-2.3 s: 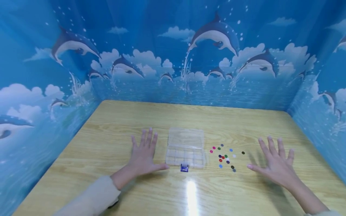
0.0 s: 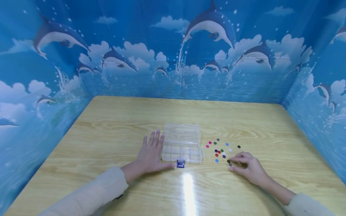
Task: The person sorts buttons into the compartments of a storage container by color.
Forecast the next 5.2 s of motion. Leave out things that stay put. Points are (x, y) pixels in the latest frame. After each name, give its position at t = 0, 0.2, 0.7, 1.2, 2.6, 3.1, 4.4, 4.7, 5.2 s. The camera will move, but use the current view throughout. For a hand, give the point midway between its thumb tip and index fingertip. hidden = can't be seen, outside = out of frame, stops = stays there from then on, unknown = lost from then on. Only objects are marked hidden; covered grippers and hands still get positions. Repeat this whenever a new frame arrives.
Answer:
right hand: (230, 165) (230, 166) (231, 167) (230, 167) (230, 165) (231, 165) (231, 164) (231, 164) (232, 158)

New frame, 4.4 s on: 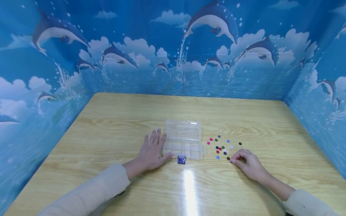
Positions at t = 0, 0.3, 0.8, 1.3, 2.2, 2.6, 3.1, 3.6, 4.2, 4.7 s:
gray button: (231, 161) (231, 161) (231, 156) (229, 151) (212, 145) (206, 144) (192, 141) (182, 140) (172, 140) (169, 141)
right hand: (232, 161) (231, 161) (233, 155) (230, 150) (215, 145) (208, 143) (194, 141) (185, 139) (173, 139) (170, 140)

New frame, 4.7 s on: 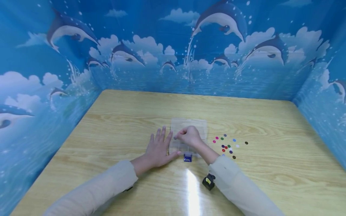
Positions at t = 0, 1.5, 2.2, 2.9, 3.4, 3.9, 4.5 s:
right hand: (176, 137) (179, 134) (188, 142) (199, 143) (207, 145) (214, 144) (223, 138)

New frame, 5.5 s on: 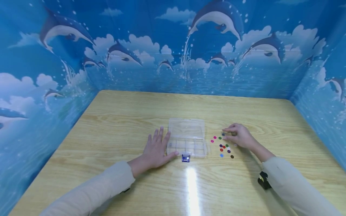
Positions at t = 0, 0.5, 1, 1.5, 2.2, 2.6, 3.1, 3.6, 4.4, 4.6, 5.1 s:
gray button: (223, 134) (223, 134) (223, 133) (223, 134) (223, 134) (223, 134) (224, 134) (222, 132) (218, 131) (217, 131) (212, 131)
right hand: (223, 134) (223, 134) (223, 134) (223, 134) (223, 134) (223, 134) (224, 133) (223, 131) (220, 130) (218, 131) (213, 131)

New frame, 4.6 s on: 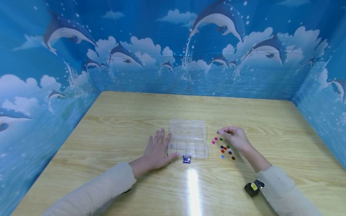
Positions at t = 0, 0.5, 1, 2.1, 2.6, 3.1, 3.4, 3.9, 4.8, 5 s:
gray button: (218, 133) (213, 133) (204, 134) (183, 138) (177, 139) (175, 140) (175, 141) (175, 144) stops
right hand: (219, 133) (214, 132) (205, 134) (185, 137) (178, 138) (176, 139) (175, 140) (177, 137) (190, 136) (192, 137)

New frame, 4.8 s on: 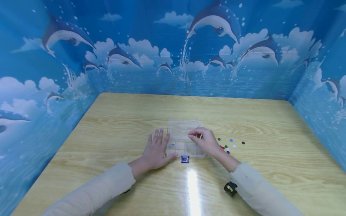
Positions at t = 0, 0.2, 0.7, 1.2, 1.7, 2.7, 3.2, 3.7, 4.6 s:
right hand: (188, 137) (190, 137) (196, 137) (204, 137) (212, 139) (223, 146) (226, 150) (229, 155) (230, 158)

